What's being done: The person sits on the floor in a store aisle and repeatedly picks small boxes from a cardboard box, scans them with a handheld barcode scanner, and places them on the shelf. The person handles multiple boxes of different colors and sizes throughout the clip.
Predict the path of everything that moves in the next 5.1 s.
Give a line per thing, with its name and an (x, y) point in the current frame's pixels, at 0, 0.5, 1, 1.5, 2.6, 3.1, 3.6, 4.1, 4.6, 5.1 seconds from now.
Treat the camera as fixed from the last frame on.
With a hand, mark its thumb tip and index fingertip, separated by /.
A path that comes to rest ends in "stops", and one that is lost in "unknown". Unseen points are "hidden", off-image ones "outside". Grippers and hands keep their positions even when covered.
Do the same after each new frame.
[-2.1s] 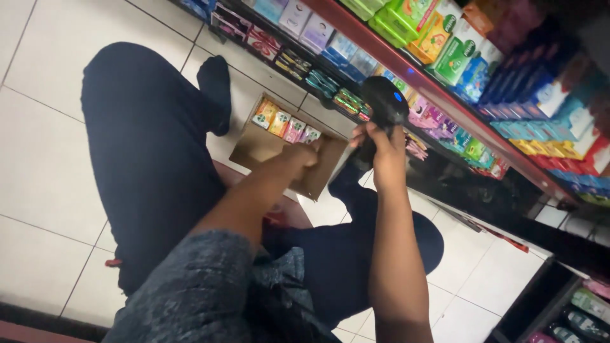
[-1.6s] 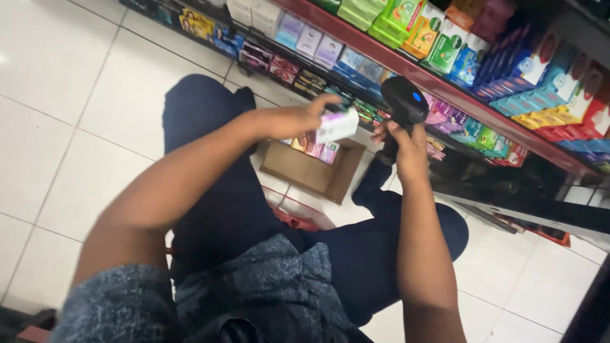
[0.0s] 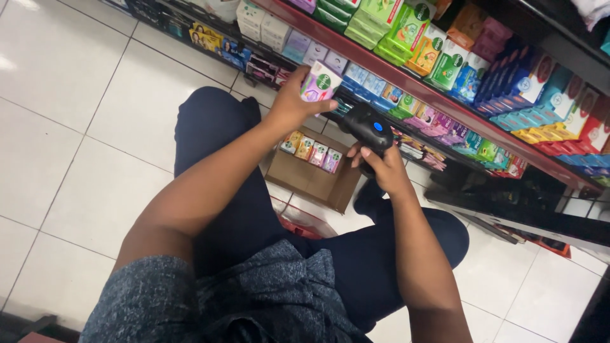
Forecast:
black handheld barcode scanner: (369, 131) (370, 121) (364, 118) (362, 120) (359, 118) (361, 119) (369, 119) (323, 138) (311, 131) (314, 133)
purple and white soap box: (321, 84) (300, 59) outside outside outside outside stops
purple and white soap box: (332, 160) (332, 160) (332, 160) (332, 160) (332, 160) (332, 160) (332, 160) (332, 160) (303, 125) (309, 135)
left hand: (334, 104)/(321, 74) (298, 70)/(291, 40) outside outside outside outside (334, 149)/(329, 146) (317, 157)/(316, 151) (318, 150)/(315, 150) (316, 159)/(314, 158)
right hand: (362, 149)/(354, 138) (364, 139)/(358, 133) (359, 132)/(355, 123) (357, 137)/(354, 127) (355, 134)/(351, 124) (359, 136)/(354, 128) (364, 133)/(373, 125) (326, 151)/(337, 143) (316, 144)/(326, 136) (319, 144)/(328, 135)

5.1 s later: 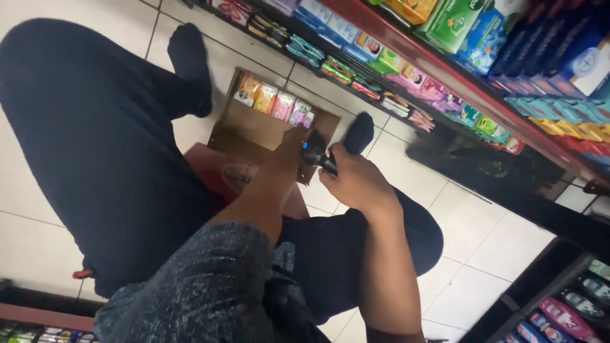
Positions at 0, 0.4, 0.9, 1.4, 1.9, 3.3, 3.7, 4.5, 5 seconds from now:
black handheld barcode scanner: (315, 152) (329, 136) (391, 122) (391, 127) (355, 164) (376, 143) (374, 125) (353, 123) (353, 124)
purple and white soap box: (302, 114) (296, 107) (322, 114) (308, 59) (318, 77) (329, 74) outside outside outside
left hand: (309, 132)/(305, 128) (301, 129)/(302, 123) (317, 137)/(335, 106) (308, 77)/(341, 79) (313, 70)/(336, 78) (331, 116)/(332, 66) outside outside outside
right hand: (322, 171)/(334, 154) (336, 160)/(346, 144) (383, 149)/(394, 126) (381, 155)/(391, 131) (365, 184)/(368, 156) (365, 169)/(365, 157) (362, 150)/(363, 139) (345, 145)/(345, 130) (346, 147)/(345, 130)

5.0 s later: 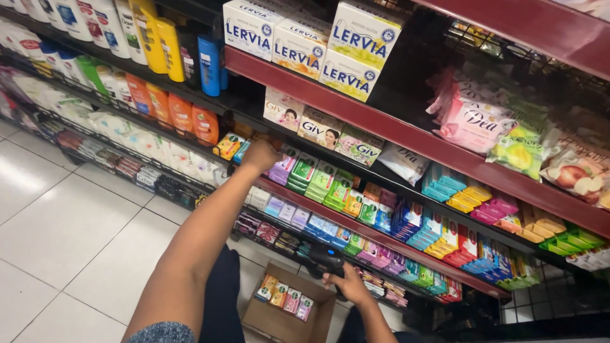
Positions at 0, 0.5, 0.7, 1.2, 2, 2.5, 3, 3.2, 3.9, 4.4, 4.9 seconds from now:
black handheld barcode scanner: (328, 260) (327, 260) (328, 260) (333, 262) (337, 275) (326, 266) (323, 266) (322, 264) (334, 273) (324, 263) (317, 258)
purple and white soap box: (304, 307) (304, 307) (304, 307) (304, 307) (299, 300) (296, 306) (297, 317) (296, 315) (296, 231) stops
left hand: (286, 159)/(275, 156) (288, 158)/(276, 157) (289, 157)/(278, 157) (291, 169)/(291, 163) (304, 307)/(301, 302) (298, 314)/(299, 312) (296, 315)/(299, 315) (300, 308)/(303, 313) (295, 228)/(301, 225) (299, 221)/(305, 233) (292, 215)/(303, 223)
right hand: (326, 277)/(324, 266) (326, 276)/(325, 266) (326, 276)/(326, 266) (336, 280)/(333, 271) (339, 289)/(348, 282) (329, 280)/(337, 273) (326, 279)/(334, 269) (326, 277)/(333, 268) (343, 286)/(343, 279) (333, 280)/(331, 268) (325, 274)/(323, 253)

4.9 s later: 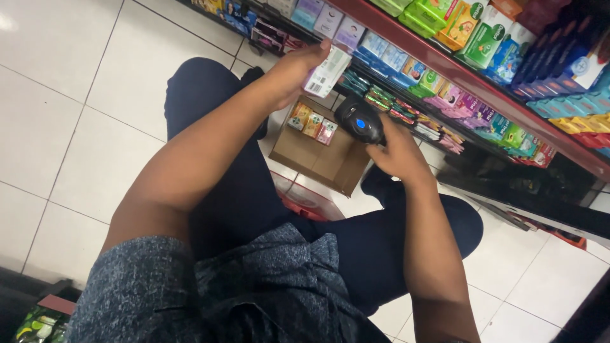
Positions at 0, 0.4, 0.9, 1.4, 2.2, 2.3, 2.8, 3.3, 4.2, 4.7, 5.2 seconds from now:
black handheld barcode scanner: (360, 121) (372, 115) (375, 113) (377, 107) (367, 99) (367, 100) (368, 101) (364, 102) (369, 103) (381, 109) (394, 141)
purple and white soap box: (327, 71) (322, 58) (321, 56) (334, 64) outside outside outside outside outside hidden hidden
left hand: (326, 43)/(342, 55) (319, 52)/(333, 27) (321, 72)/(329, 21) (340, 85)/(335, 38) outside outside outside outside (331, 118)/(324, 111) (309, 170)/(307, 156) (314, 145)/(318, 135)
right hand: (369, 148)/(372, 114) (361, 142)/(360, 130) (364, 138)/(363, 135) (369, 131)/(369, 123) (364, 120)/(366, 112) (363, 118)/(365, 110) (363, 119)/(363, 109) (361, 120)/(361, 113) (368, 125)/(372, 113) (378, 133)/(383, 120) (395, 160)/(405, 151)

